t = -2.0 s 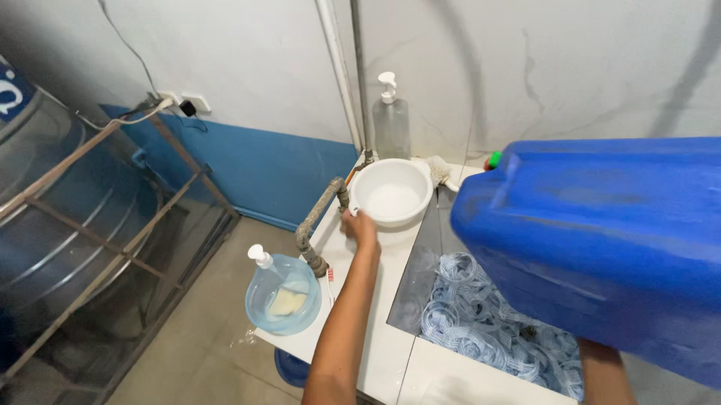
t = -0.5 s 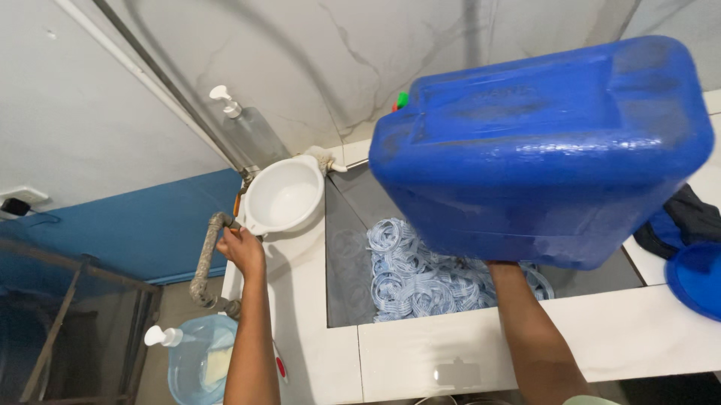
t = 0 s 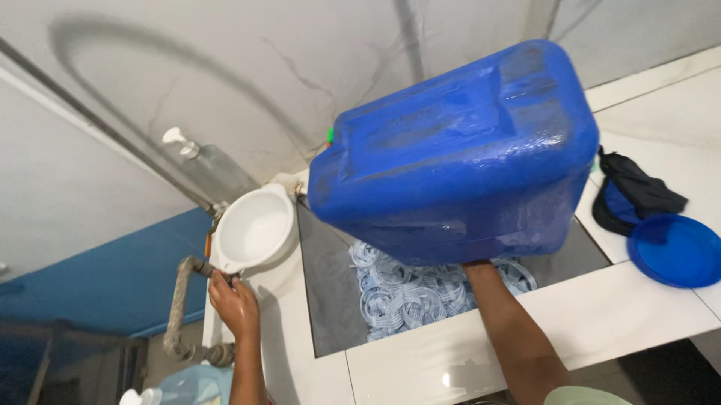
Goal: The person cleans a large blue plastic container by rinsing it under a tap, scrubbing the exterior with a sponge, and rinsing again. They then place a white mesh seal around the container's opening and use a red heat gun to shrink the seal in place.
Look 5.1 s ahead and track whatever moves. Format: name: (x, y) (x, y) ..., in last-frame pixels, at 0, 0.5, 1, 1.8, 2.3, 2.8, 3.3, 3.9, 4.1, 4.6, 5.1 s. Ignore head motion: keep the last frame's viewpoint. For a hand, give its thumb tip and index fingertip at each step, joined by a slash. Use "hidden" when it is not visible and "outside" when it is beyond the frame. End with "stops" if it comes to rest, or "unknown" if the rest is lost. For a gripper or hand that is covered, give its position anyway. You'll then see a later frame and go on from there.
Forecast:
large blue plastic container: (456, 163) (374, 151) (462, 118) (436, 249) (375, 250) (353, 271) (336, 287) (482, 269) (699, 322) outside outside
round blue lid: (674, 251) (674, 251) (674, 251) (674, 251) (532, 197) (430, 166) (407, 200) outside outside outside outside
orange valve lever on gray pipe: (229, 278) (246, 282) (246, 282) (246, 282) (246, 282) hidden hidden hidden hidden hidden hidden
left hand: (239, 282)/(220, 273) (309, 241)/(308, 242) (285, 213)/(293, 206) (420, 223)/(418, 212) (334, 240)/(328, 238) (289, 228)/(273, 245) (264, 235)/(255, 252) (443, 212)/(435, 233) outside unknown
right hand: (441, 210)/(445, 208) (443, 199)/(441, 200) (513, 163)/(511, 164) (500, 220)/(519, 182) (522, 229)/(515, 216) (442, 198)/(424, 196) (411, 182)/(409, 175) outside outside outside outside

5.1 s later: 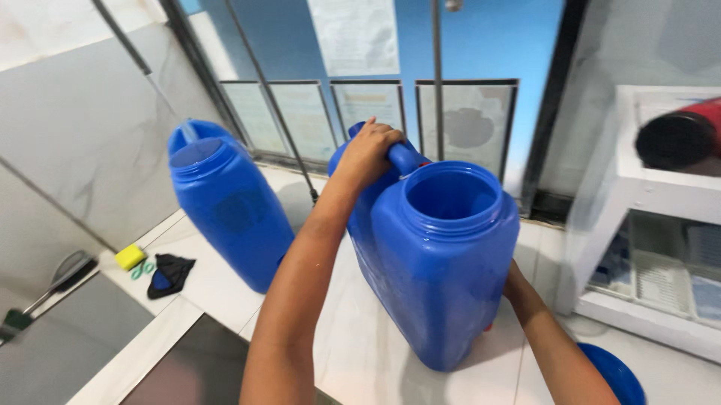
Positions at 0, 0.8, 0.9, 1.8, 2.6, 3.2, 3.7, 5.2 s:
large blue plastic container: (428, 247) (450, 247) stops
round blue lid: (321, 232) (321, 232) (321, 232) (328, 273) (158, 165) (219, 156) (227, 158) (243, 163)
left hand: (389, 156)/(404, 142) (294, 256)/(299, 243) (291, 273)/(297, 264) (339, 306)/(333, 257) (177, 187)/(163, 155) (210, 160)/(224, 148) (187, 142)/(185, 132) (230, 176)/(234, 148)
right hand: (480, 242)/(468, 243) (496, 379)/(495, 382) (451, 392)/(452, 393) (366, 263)/(361, 266) (326, 176)/(336, 172) (245, 145)/(236, 140) (235, 135)/(246, 142) (244, 152)/(243, 145)

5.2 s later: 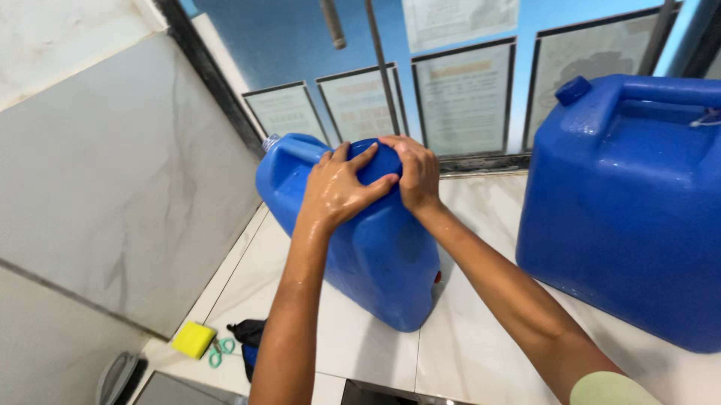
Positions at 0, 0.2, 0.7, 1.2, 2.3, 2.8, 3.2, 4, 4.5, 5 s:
bundle of white printed seals: hidden hidden hidden (719, 154) (719, 154) (719, 154) (719, 154) outside outside (690, 327)
small blue band: hidden hidden hidden hidden hidden (682, 164) (690, 185) (708, 231) outside (610, 365)
left hand: (391, 181)/(370, 146) (381, 184)/(365, 148) (648, 359)/(675, 356) outside outside outside outside outside outside (679, 400)/(639, 361)
right hand: (407, 145)/(384, 139) (396, 166)/(387, 136) outside/(712, 323) (703, 176)/(699, 171) (679, 165)/(679, 159) (700, 107)/(696, 103) outside outside outside (719, 314)/(675, 317)

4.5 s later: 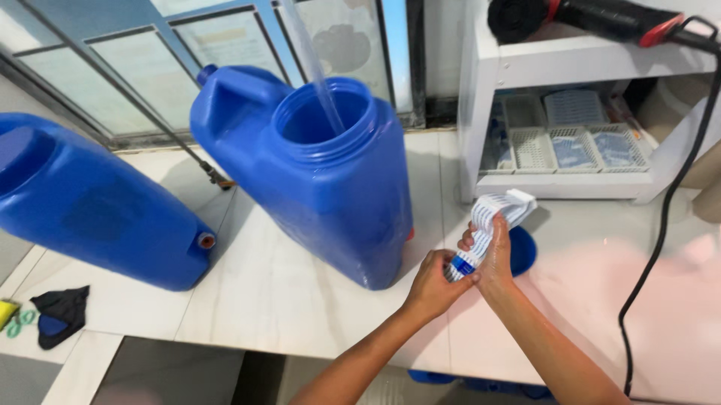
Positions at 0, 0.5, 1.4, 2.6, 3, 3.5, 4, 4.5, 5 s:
bundle of white printed seals: (489, 228) (362, 284) outside (78, 347) (106, 352) (53, 370) outside outside (101, 363)
small blue band: (462, 266) (350, 317) outside (142, 393) (140, 395) outside outside outside hidden
left hand: (470, 273)/(454, 258) (333, 345)/(323, 316) outside outside outside outside outside outside outside
right hand: (497, 211)/(483, 216) (373, 271)/(355, 275) outside (74, 324)/(62, 342) (108, 328)/(104, 335) (43, 350)/(33, 367) outside outside/(8, 345) (102, 308)/(87, 344)

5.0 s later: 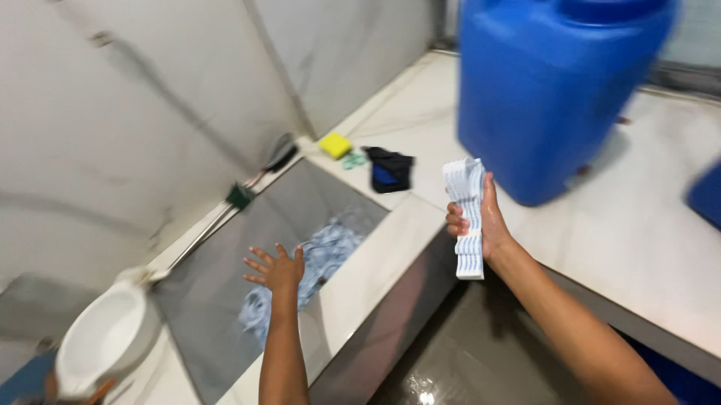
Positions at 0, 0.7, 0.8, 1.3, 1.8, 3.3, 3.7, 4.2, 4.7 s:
bundle of white printed seals: (466, 216) outside outside outside outside outside hidden hidden hidden
white printed seal ring: hidden hidden hidden hidden hidden outside outside (645, 61) outside
left hand: (301, 245)/(279, 240) outside outside outside outside outside outside (585, 48)/(580, 50) outside
right hand: (493, 172)/(458, 195) outside outside outside outside outside outside outside outside

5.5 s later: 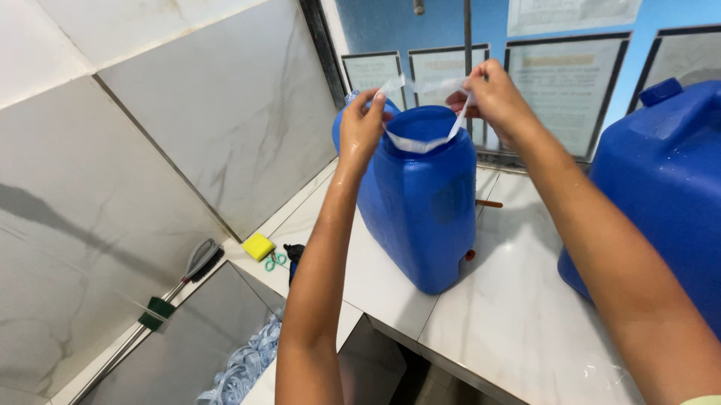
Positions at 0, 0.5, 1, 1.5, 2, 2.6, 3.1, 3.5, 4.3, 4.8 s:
white printed seal ring: (424, 115) (419, 121) (425, 136) (422, 129) (423, 130) (423, 140) (416, 136) (418, 135) (419, 137) (425, 141)
left hand: (379, 98)/(380, 94) (375, 148)/(372, 117) (402, 168)/(384, 159) (386, 130)/(388, 114) (387, 128)/(388, 110) (389, 138)/(371, 124) (384, 123)/(376, 130) (382, 130)/(379, 115) (386, 134)/(384, 125) (385, 126)/(386, 123)
right hand: (467, 87)/(468, 80) (478, 123)/(465, 96) (477, 140)/(468, 135) (460, 116)/(447, 108) (455, 109)/(436, 89) (454, 109)/(450, 97) (441, 115)/(454, 84) (420, 131)/(450, 90) (438, 113)/(452, 86) (451, 84)/(440, 95)

